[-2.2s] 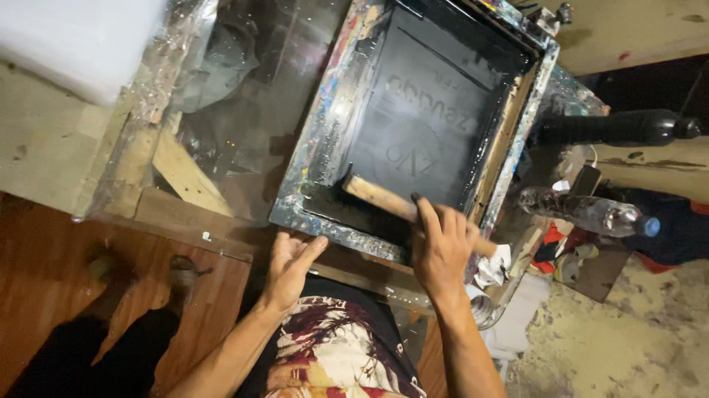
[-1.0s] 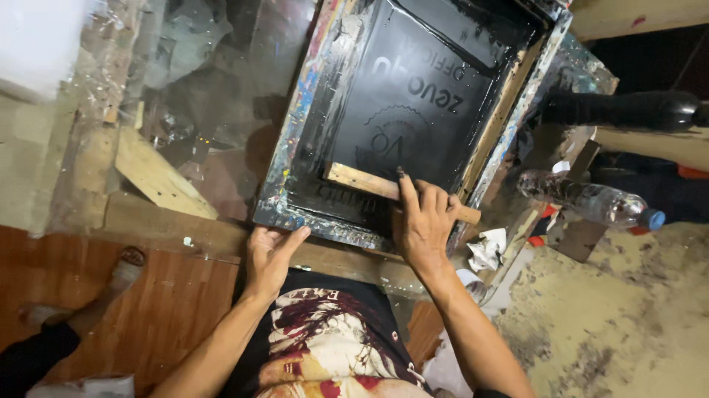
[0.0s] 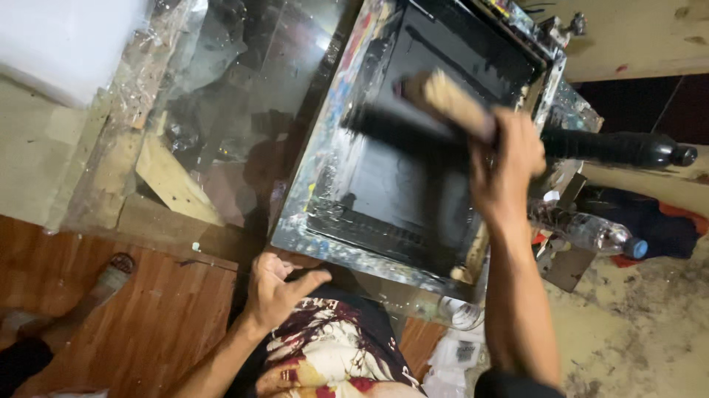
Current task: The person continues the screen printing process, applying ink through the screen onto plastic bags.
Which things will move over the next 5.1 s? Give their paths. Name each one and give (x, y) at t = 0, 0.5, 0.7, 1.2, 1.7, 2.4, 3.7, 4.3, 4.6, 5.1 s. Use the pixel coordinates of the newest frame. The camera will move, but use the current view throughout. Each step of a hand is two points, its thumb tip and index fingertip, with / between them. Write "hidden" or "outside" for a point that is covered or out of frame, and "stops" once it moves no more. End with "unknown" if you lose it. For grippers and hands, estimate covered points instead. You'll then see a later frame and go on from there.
wooden squeegee: (471, 119) hidden hidden hidden hidden (515, 263) (476, 68) (410, 220) (407, 206) (462, 89)
paint-stained screen printing frame: (427, 138) (513, 131) (521, 128) (539, 123) (539, 126) (476, 150) (415, 131) (416, 129) (416, 128) (419, 137)
clear plastic bag: hidden (387, 220) (389, 181) (398, 183) (388, 188) (180, 128) hidden hidden hidden hidden
left hand: (324, 275)/(289, 287) (332, 232)/(312, 187) (314, 221)/(298, 191) (331, 213)/(324, 210) (278, 193)/(277, 172) (244, 264)/(189, 222) (320, 261)/(305, 262) (313, 246)/(302, 232) (315, 246)/(308, 237) (321, 248)/(309, 264)
right hand: (478, 137)/(490, 115) (683, 249)/(695, 247) unknown

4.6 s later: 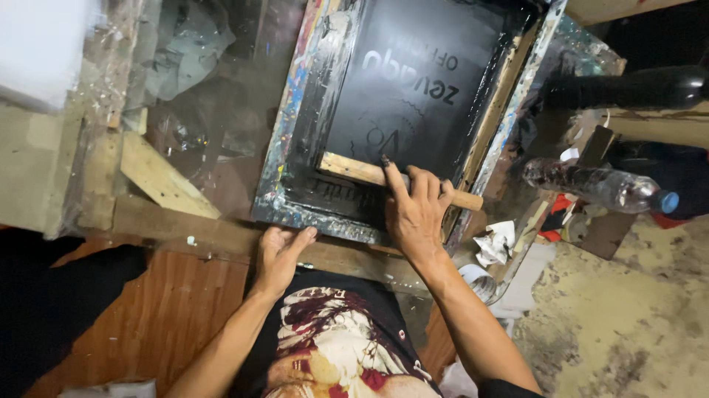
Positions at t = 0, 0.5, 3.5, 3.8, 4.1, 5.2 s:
wooden squeegee: (399, 182) (442, 45) (556, 210) (437, 211) (407, 219) (397, 185)
paint-stained screen printing frame: (408, 99) (408, 105) (435, 114) (405, 117) (411, 103) (407, 102)
left hand: (312, 232)/(305, 224) (314, 233)/(303, 250) outside (316, 292)/(306, 261) (309, 262)/(287, 258) (298, 228)/(291, 221)
right hand: (392, 199)/(391, 164) (424, 69)/(440, 20) (546, 256)/(594, 242) (467, 245)/(482, 216) (416, 235)/(402, 200) (388, 206)/(392, 165)

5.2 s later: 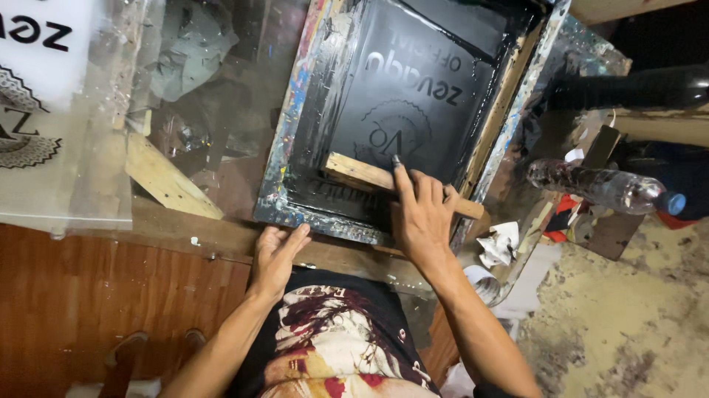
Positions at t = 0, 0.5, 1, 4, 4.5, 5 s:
wooden squeegee: (403, 186) (422, 122) outside hidden (473, 232) (466, 13)
paint-stained screen printing frame: (412, 102) (411, 102) (409, 97) hidden (419, 105) (397, 101)
left hand: (304, 229)/(297, 221) (308, 233)/(304, 229) (308, 231)/(310, 240) (54, 10)/outside (343, 294)/(335, 259) (312, 249)/(295, 257)
right hand: (394, 206)/(398, 166) (416, 148)/(421, 102) (447, 32)/outside unknown

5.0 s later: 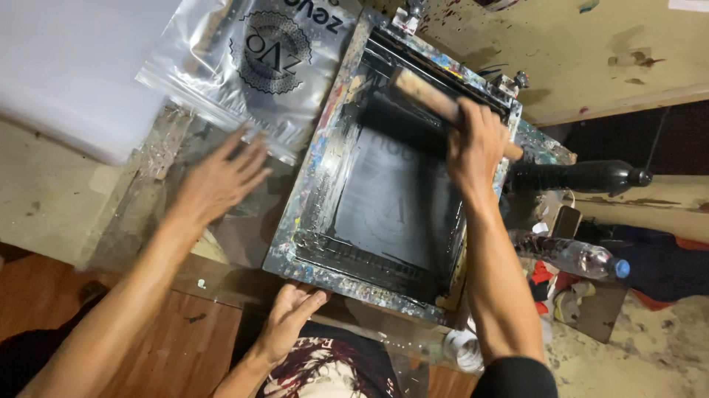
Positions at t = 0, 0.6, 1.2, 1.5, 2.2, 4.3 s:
wooden squeegee: (452, 114) (424, 172) (392, 248) (405, 215) (439, 151) hidden
paint-stained screen printing frame: (399, 171) (400, 174) (404, 172) (402, 171) (402, 175) (452, 160)
left hand: (319, 295)/(303, 302) (318, 292)/(303, 298) (318, 279)/(312, 272) (321, 279)/(320, 280) (329, 290)/(314, 314) outside
right hand: (453, 138)/(458, 103) (421, 178)/(420, 163) (386, 264)/(388, 233) (400, 234)/(403, 202) (437, 161)/(439, 142) (569, 228)/(571, 290)

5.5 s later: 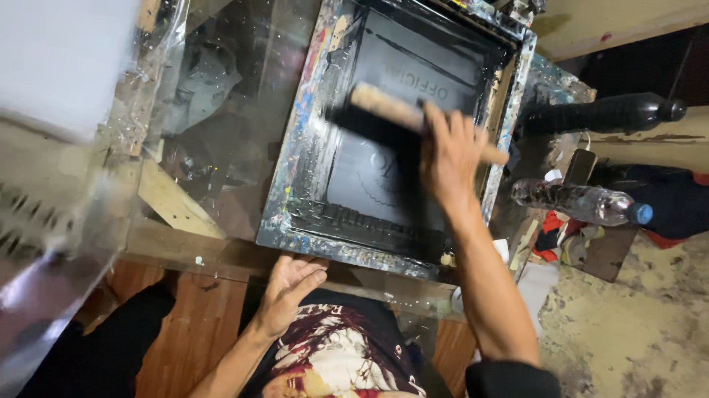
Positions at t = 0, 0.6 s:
wooden squeegee: (428, 124) (392, 202)
left hand: (319, 275)/(302, 270) (309, 254)/(301, 244)
right hand: (428, 135)/(426, 100) (395, 222)/(388, 184)

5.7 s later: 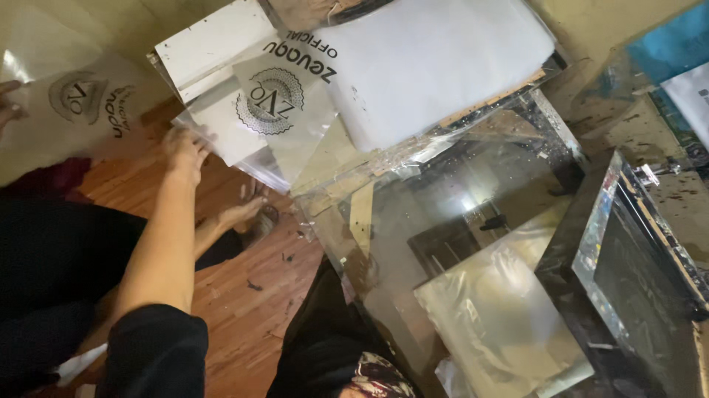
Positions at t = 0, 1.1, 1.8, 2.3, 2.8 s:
wooden squeegee: hidden (638, 267) (519, 340) (513, 337) (603, 270)
paint-stained screen printing frame: (631, 282) (552, 285) (544, 284) stops
left hand: (190, 122)/(187, 120) (420, 324)/(399, 313) (407, 318)/(401, 303) (413, 314)/(408, 311) (417, 317)/(414, 321)
right hand: (662, 136)/outside (624, 281)/(644, 258) (512, 351)/(518, 328) (497, 346)/(517, 321) (578, 279)/(611, 258)

